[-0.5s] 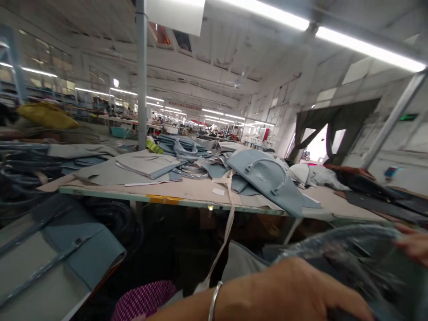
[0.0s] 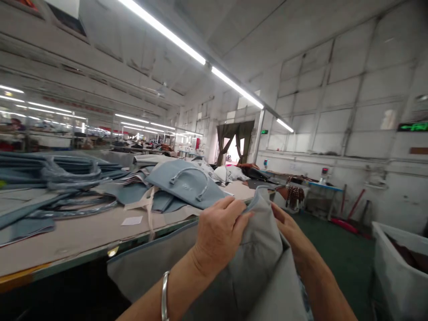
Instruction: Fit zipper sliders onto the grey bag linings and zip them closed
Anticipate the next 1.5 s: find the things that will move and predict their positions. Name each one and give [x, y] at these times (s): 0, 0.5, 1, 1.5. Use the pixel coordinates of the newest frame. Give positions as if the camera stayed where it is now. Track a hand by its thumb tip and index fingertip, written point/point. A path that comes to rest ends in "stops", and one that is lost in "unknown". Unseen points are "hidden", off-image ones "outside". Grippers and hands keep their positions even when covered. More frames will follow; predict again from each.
grey bag lining with blue zipper: [234, 267] [280, 254] [204, 301] [171, 317]
left hand: [244, 211]/[239, 221] [244, 232]/[241, 247] [185, 319]/[177, 315] [151, 316]/[158, 311]
right hand: [268, 212]/[260, 198] [272, 195]/[272, 196] [203, 227]/[202, 228] [179, 259]/[181, 266]

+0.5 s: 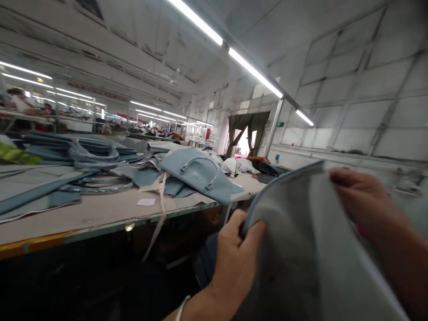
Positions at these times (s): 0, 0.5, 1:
grey bag lining with blue zipper: [301, 250] [215, 280] [184, 288]
left hand: [262, 223]/[258, 237] [197, 292]/[189, 287] [167, 284]/[172, 281]
right hand: [296, 188]/[294, 189] [216, 214]/[215, 214] [192, 239]/[193, 246]

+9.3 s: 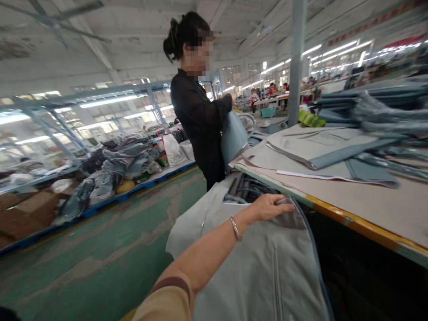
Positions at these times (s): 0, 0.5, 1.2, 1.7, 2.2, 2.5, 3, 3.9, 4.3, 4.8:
grey bag lining with blue zipper: [247, 263] [250, 265] [339, 309] outside outside outside outside outside outside outside
left hand: [290, 209]/[287, 211] [290, 209]/[278, 214] outside/[412, 242] outside outside outside outside outside outside outside

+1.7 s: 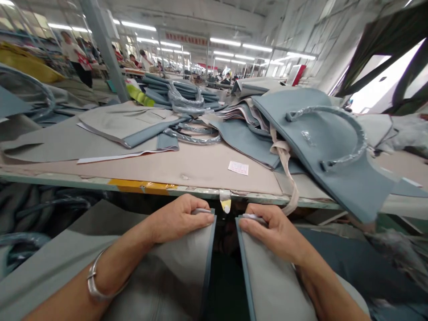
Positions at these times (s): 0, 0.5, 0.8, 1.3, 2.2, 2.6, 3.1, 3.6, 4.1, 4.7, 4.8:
grey bag lining with blue zipper: [187, 272] [203, 248] [204, 247] [205, 247] [209, 244] [211, 241] [213, 238] [213, 239] [214, 239] stops
left hand: [217, 220]/[202, 229] [222, 214]/[210, 223] [222, 213]/[210, 221] [223, 213]/[213, 222] [224, 210]/[212, 218] [224, 208]/[215, 218] [225, 206]/[215, 216] [226, 206]/[217, 217] [226, 210]/[218, 217] [227, 206]/[221, 214] [226, 207]/[221, 215]
right hand: [241, 220]/[256, 231] [234, 215]/[249, 223] [233, 213]/[247, 221] [231, 214]/[245, 223] [230, 209]/[242, 218] [230, 207]/[240, 218] [232, 205]/[241, 217] [230, 205]/[240, 217] [227, 212]/[239, 219] [227, 207]/[237, 215] [227, 207]/[237, 215]

